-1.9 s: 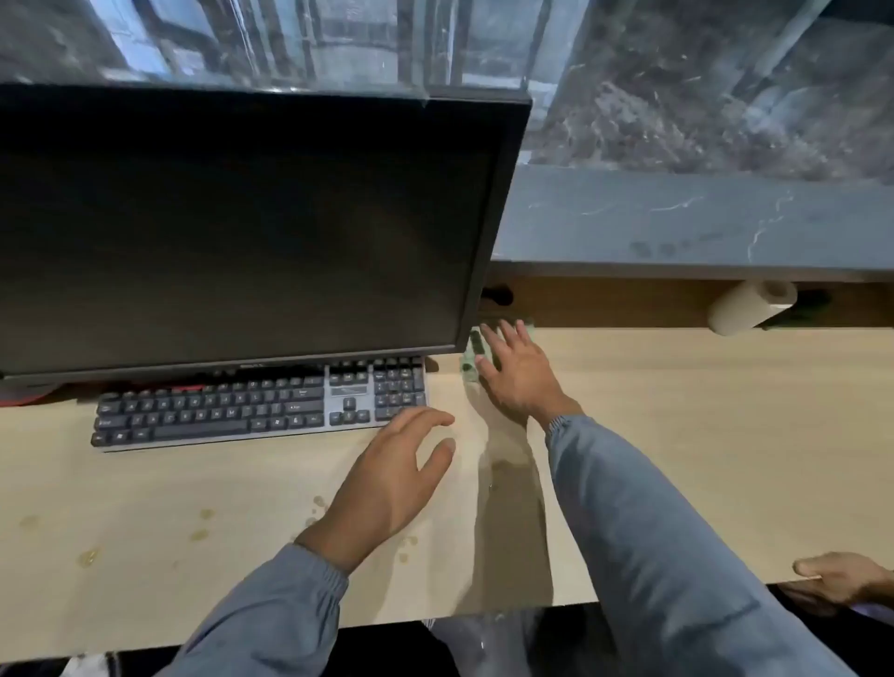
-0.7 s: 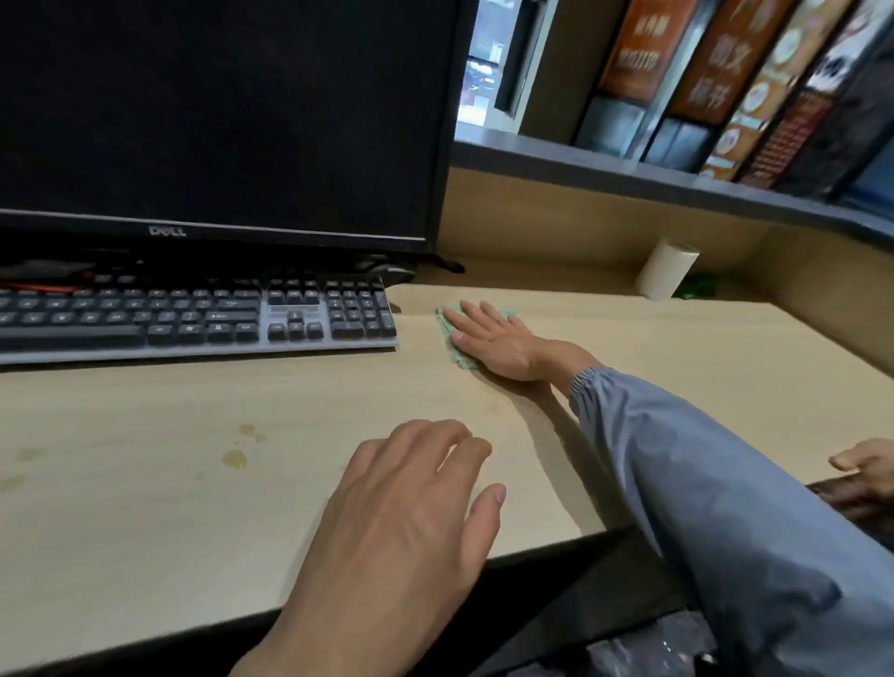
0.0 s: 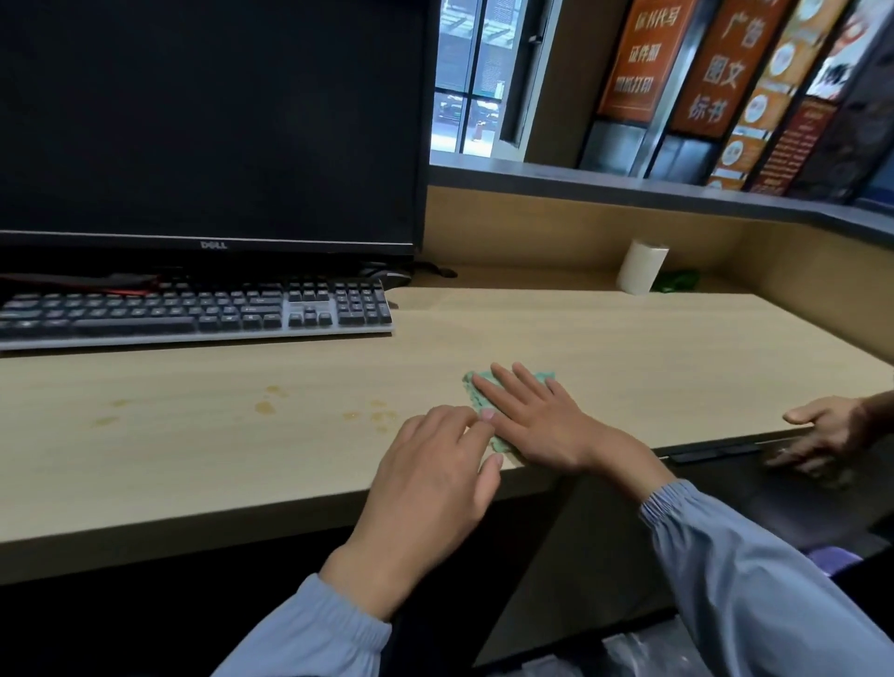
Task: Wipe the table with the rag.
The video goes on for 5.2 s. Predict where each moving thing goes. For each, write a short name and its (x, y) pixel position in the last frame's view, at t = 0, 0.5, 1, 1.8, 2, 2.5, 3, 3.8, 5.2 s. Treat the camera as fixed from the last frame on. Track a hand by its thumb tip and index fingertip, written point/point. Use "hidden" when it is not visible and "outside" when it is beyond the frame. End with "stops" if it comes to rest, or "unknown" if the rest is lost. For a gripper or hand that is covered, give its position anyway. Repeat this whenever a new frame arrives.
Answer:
green striped rag: (511, 408) (508, 408) (467, 347) (429, 301) (423, 309) (434, 342) (456, 420) (439, 367) (445, 360)
left hand: (490, 456)/(483, 433) (457, 439)/(452, 432) (396, 402)/(391, 392) (375, 403)/(370, 396) (371, 402)/(368, 397) (364, 400)/(363, 397) (368, 406)/(366, 402) (317, 440)/(311, 449) (327, 447)/(312, 458)
right hand: (488, 412)/(476, 372) (482, 415)/(471, 374) (438, 349)/(434, 323) (400, 304)/(402, 286) (391, 310)/(393, 294) (402, 343)/(400, 320) (425, 429)/(415, 385) (406, 371)/(403, 340) (413, 362)/(409, 332)

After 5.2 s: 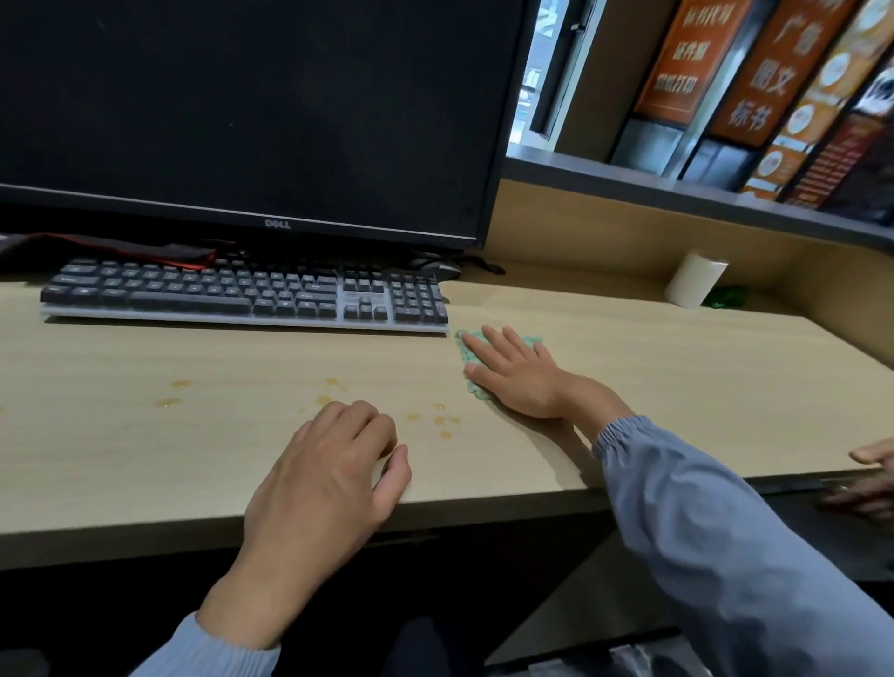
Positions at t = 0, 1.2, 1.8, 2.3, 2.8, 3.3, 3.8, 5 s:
green striped rag: (503, 364) (608, 430) (544, 350) (522, 301) (511, 295) (496, 302) (497, 335) (496, 440)
right hand: (471, 364)/(465, 332) (578, 435)/(565, 392) (517, 348)/(512, 322) (494, 300)/(495, 284) (484, 289)/(492, 281) (464, 300)/(468, 283) (464, 335)/(463, 310) (453, 446)/(450, 394)

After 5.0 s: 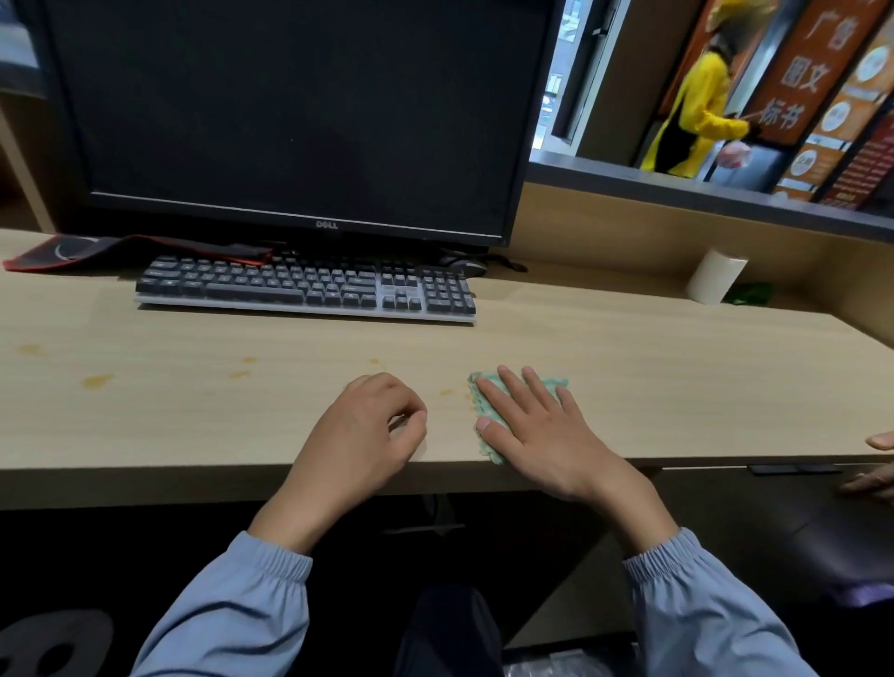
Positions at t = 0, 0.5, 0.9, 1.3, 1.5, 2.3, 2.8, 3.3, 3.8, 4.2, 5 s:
green striped rag: (521, 413) (481, 412) (466, 393) (454, 358) (470, 356) (446, 362) (447, 358) (465, 363) (464, 420) (436, 423) (391, 424)
left hand: (419, 417)/(421, 425) (380, 419)/(376, 426) (381, 415)/(380, 420) (378, 419)/(378, 420) (379, 416)/(378, 421) (375, 418)/(375, 421) (375, 417)/(374, 422) (375, 413)/(375, 419) (373, 418)/(370, 422) (313, 413)/(310, 418) (301, 427)/(308, 416)
right hand: (483, 417)/(479, 374) (441, 418)/(439, 372) (424, 396)/(425, 355) (410, 357)/(419, 324) (431, 355)/(439, 323) (400, 360)/(407, 328) (409, 356)/(414, 323) (425, 362)/(428, 329) (425, 427)/(423, 377) (387, 427)/(393, 376) (344, 430)/(349, 375)

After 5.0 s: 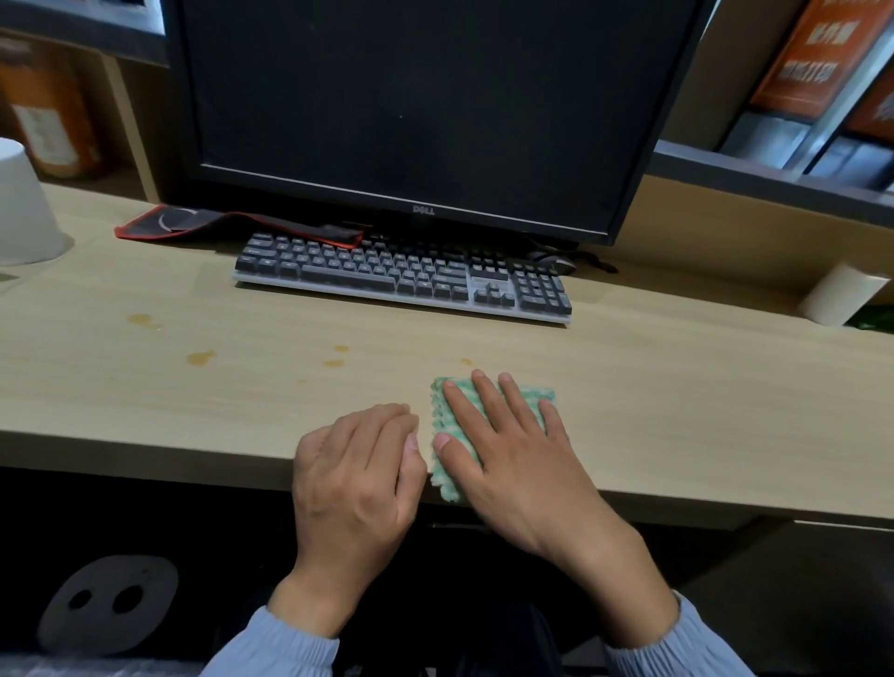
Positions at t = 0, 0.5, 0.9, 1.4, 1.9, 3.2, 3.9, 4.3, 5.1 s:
green striped rag: (493, 436) (467, 356) (531, 358) (501, 355) (450, 376) (415, 398) (441, 432) (489, 438) (699, 459)
left hand: (401, 429)/(404, 417) (401, 435)/(403, 417) (400, 436)/(404, 418) (402, 434)/(406, 420) (397, 439)/(394, 425) (336, 457)/(335, 424) (328, 461)/(330, 428) (409, 469)/(405, 442) (408, 469)/(403, 440)
right hand: (445, 437)/(447, 376) (420, 352)/(430, 314) (492, 353)/(497, 318) (455, 347)/(469, 313) (399, 373)/(410, 330) (356, 398)/(372, 346) (398, 439)/(422, 393) (461, 437)/(480, 397) (708, 457)/(700, 424)

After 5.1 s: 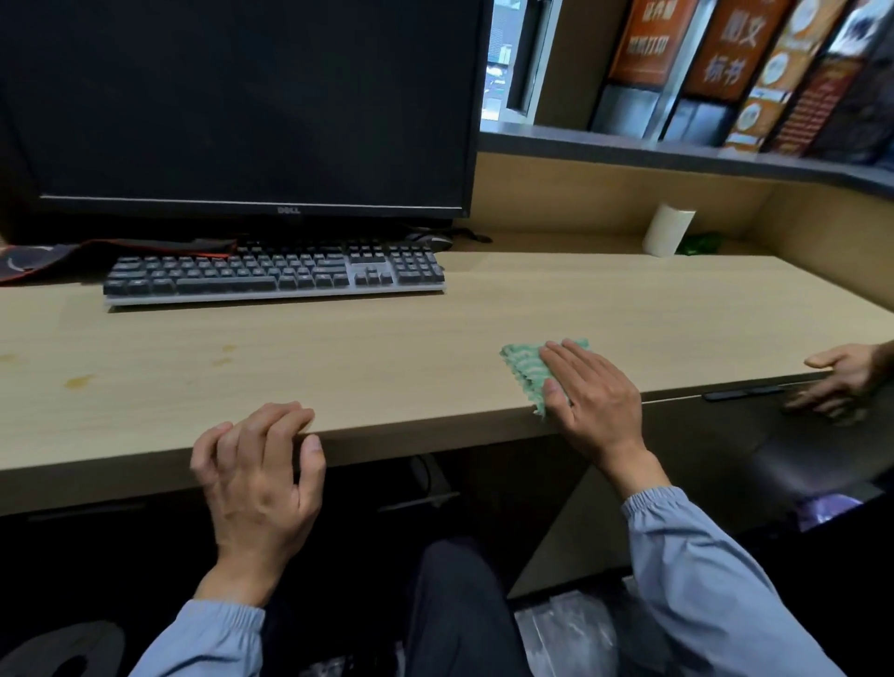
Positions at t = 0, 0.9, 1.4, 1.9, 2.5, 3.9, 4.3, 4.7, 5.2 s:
green striped rag: (550, 374) (405, 382) (296, 393) (248, 370) (254, 332) (193, 422) (158, 418) (161, 420) (275, 407)
left hand: (303, 433)/(296, 412) (254, 439)/(257, 424) (135, 434)/(145, 426) (124, 440)/(138, 425) (126, 440)/(139, 424) (61, 487)/(44, 446) (17, 498)/(11, 447) stops
right hand: (552, 370)/(549, 347) (366, 391)/(377, 343) (232, 412)/(255, 356) (177, 378)/(213, 330) (195, 336)/(231, 302) (114, 465)/(146, 390) (134, 477)/(118, 410) (189, 455)/(136, 411) (298, 436)/(247, 397)

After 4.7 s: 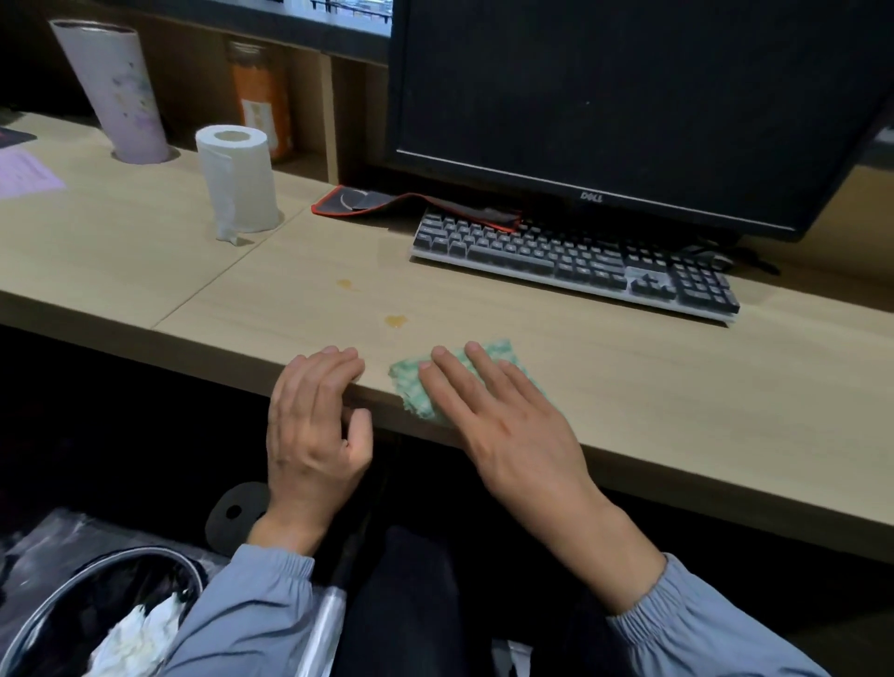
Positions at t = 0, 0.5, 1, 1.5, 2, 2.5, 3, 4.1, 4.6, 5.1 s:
green striped rag: (460, 381) (557, 405) (424, 367) (408, 368) (428, 317) (425, 285) (431, 328) (413, 332) (381, 349) (362, 299)
left hand: (338, 404)/(346, 364) (339, 406)/(348, 365) (320, 403)/(344, 355) (314, 397)/(325, 348) (307, 397)/(326, 350) (316, 394)/(328, 346) (312, 393)/(327, 345) (299, 385)/(329, 349) (242, 320)/(257, 302) (262, 259)/(270, 268)
right hand: (478, 424)/(439, 364) (575, 443)/(531, 384) (379, 414)/(389, 339) (371, 383)/(365, 330) (394, 317)/(394, 280) (389, 284)/(401, 255) (389, 328)/(399, 288) (368, 333)/(380, 292) (327, 349)/(347, 304) (315, 297)/(335, 264)

